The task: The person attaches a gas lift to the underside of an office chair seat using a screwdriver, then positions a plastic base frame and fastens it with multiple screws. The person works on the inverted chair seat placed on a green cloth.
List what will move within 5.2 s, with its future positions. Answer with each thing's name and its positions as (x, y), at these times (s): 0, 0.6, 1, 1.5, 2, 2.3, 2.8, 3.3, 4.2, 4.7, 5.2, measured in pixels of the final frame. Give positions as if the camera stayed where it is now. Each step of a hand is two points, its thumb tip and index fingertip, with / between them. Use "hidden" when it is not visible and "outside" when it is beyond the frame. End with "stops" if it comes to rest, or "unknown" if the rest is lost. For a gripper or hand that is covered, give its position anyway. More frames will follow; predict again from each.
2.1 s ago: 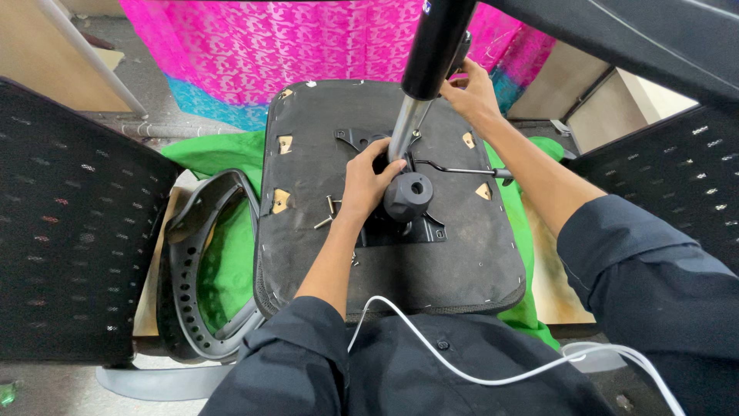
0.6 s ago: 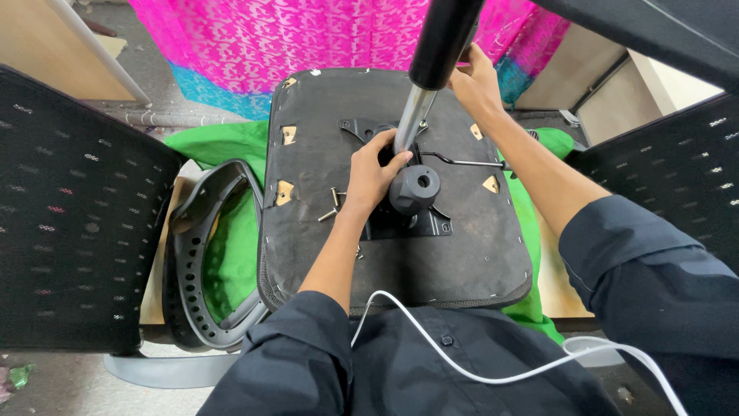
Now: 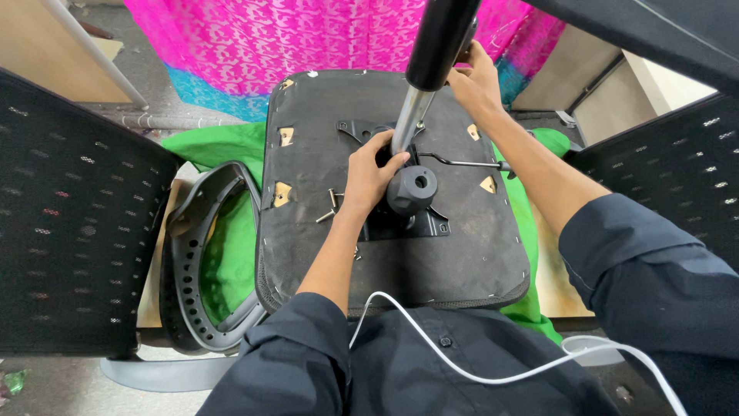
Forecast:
right hand: (442, 64)/(451, 48) (440, 68)/(448, 51) (437, 66)/(452, 63) (439, 66)/(449, 48) (440, 68)/(450, 51) (446, 67)/(455, 51) (444, 66)/(453, 49) (441, 64)/(454, 47) (442, 59)/(456, 50) (445, 64)/(456, 50) (440, 59)/(451, 43)

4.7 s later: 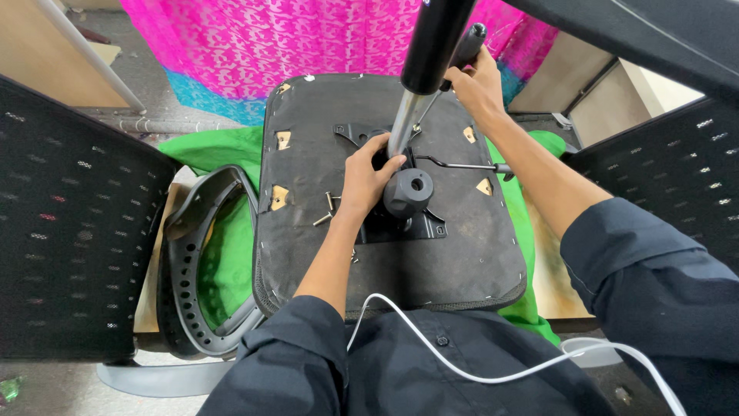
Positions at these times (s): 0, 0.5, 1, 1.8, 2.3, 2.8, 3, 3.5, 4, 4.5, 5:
right hand: (443, 69)/(454, 54) (438, 63)/(449, 48) (438, 67)/(447, 54) (440, 60)/(451, 46) (443, 61)/(450, 53) (440, 60)/(449, 45) (439, 61)/(451, 45) (438, 61)/(445, 45) (441, 58)/(456, 43) (439, 63)/(453, 43) (443, 55)/(454, 37)

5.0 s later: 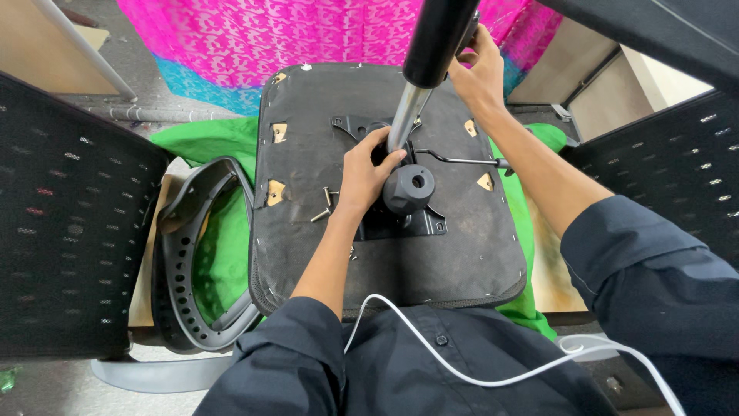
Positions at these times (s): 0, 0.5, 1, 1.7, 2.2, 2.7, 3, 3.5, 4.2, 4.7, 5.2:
right hand: (444, 48)/(456, 30) (450, 42)/(462, 27) (464, 32)/(462, 24) (465, 31)/(467, 22) (471, 35)/(471, 19) (464, 34)/(470, 17) (466, 33)/(471, 22) (455, 34)/(471, 13) (453, 33)/(473, 6) (451, 34)/(471, 4) (449, 40)/(468, 12)

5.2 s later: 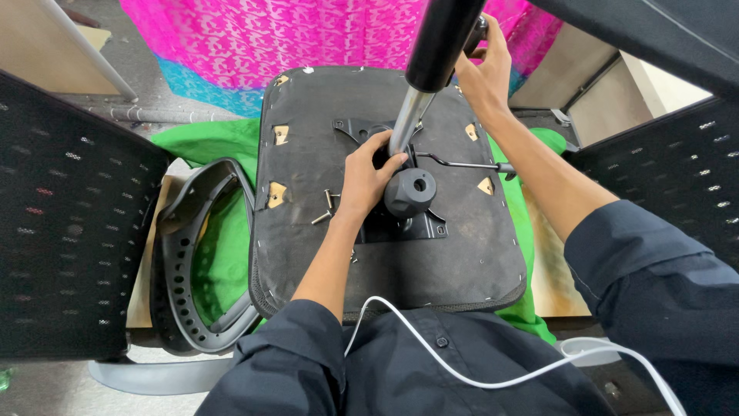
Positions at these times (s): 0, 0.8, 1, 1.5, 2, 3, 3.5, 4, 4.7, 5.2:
black-handled screwdriver: (460, 57) (457, 57) (459, 63) (458, 60) (457, 59) (458, 66) (462, 76) (460, 70) (460, 70) (485, 74)
right hand: (451, 44)/(470, 15) (452, 42)/(474, 13) (454, 38)/(469, 27) (455, 38)/(472, 14) (450, 49)/(475, 16) (450, 45)/(474, 20) (464, 63)/(477, 26) (460, 70)/(470, 43) (456, 76)/(461, 62) (480, 54)/(487, 50)

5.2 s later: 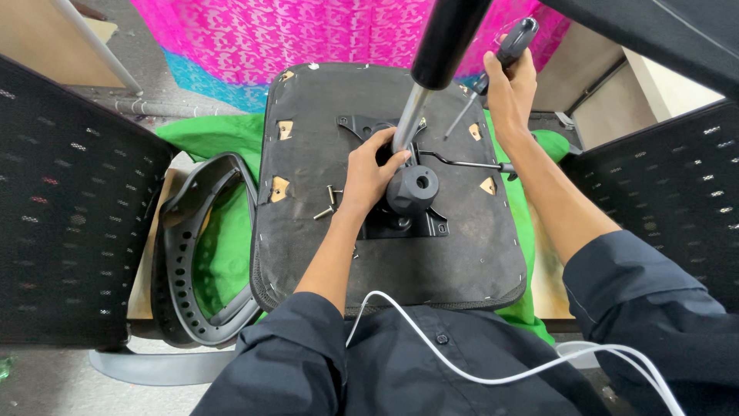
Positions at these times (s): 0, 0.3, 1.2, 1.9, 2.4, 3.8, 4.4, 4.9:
black-handled screwdriver: (493, 72) (482, 75) (446, 111) (442, 112) stops
right hand: (488, 51)/(496, 48) (459, 74)/(469, 78) (426, 120)/(438, 117) (423, 122)/(436, 122) (425, 118)/(438, 116) (421, 123)/(437, 108) stops

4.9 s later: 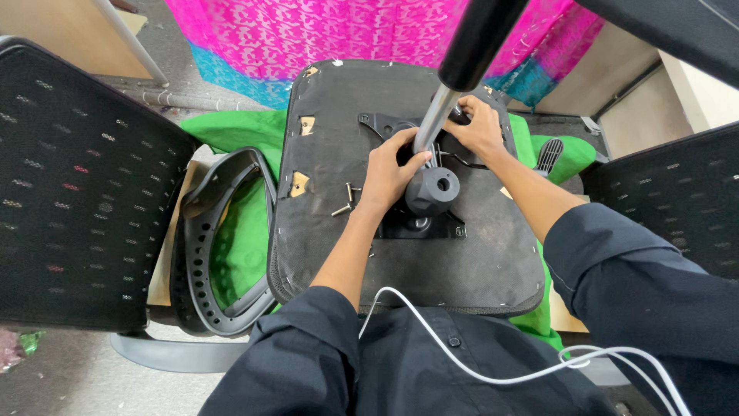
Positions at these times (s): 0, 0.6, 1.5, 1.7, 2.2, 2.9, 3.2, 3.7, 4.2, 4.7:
black-handled screwdriver: (460, 114) (459, 111) (460, 114) (462, 114) (481, 111) (514, 180) (473, 208) (445, 222) (469, 226) (456, 225)
metal screw: hidden hidden hidden hidden hidden (475, 175) (441, 216) (412, 224) (351, 196) (339, 196)
left hand: (428, 155)/(419, 130) (428, 153)/(417, 128) (428, 153)/(419, 129) (429, 154)/(418, 129) (428, 153)/(416, 128) (408, 160)/(408, 137) (418, 209)/(425, 205) (404, 220)/(405, 217) (345, 194)/(346, 185) (326, 220)/(318, 203)
right hand: (438, 120)/(455, 107) (442, 119)/(456, 108) (437, 121)/(454, 103) (443, 120)/(455, 102) (467, 111)/(475, 102) (480, 175)/(480, 177) (435, 226)/(444, 215) (419, 240)/(429, 222) (446, 236)/(458, 231) (437, 238)/(444, 227)

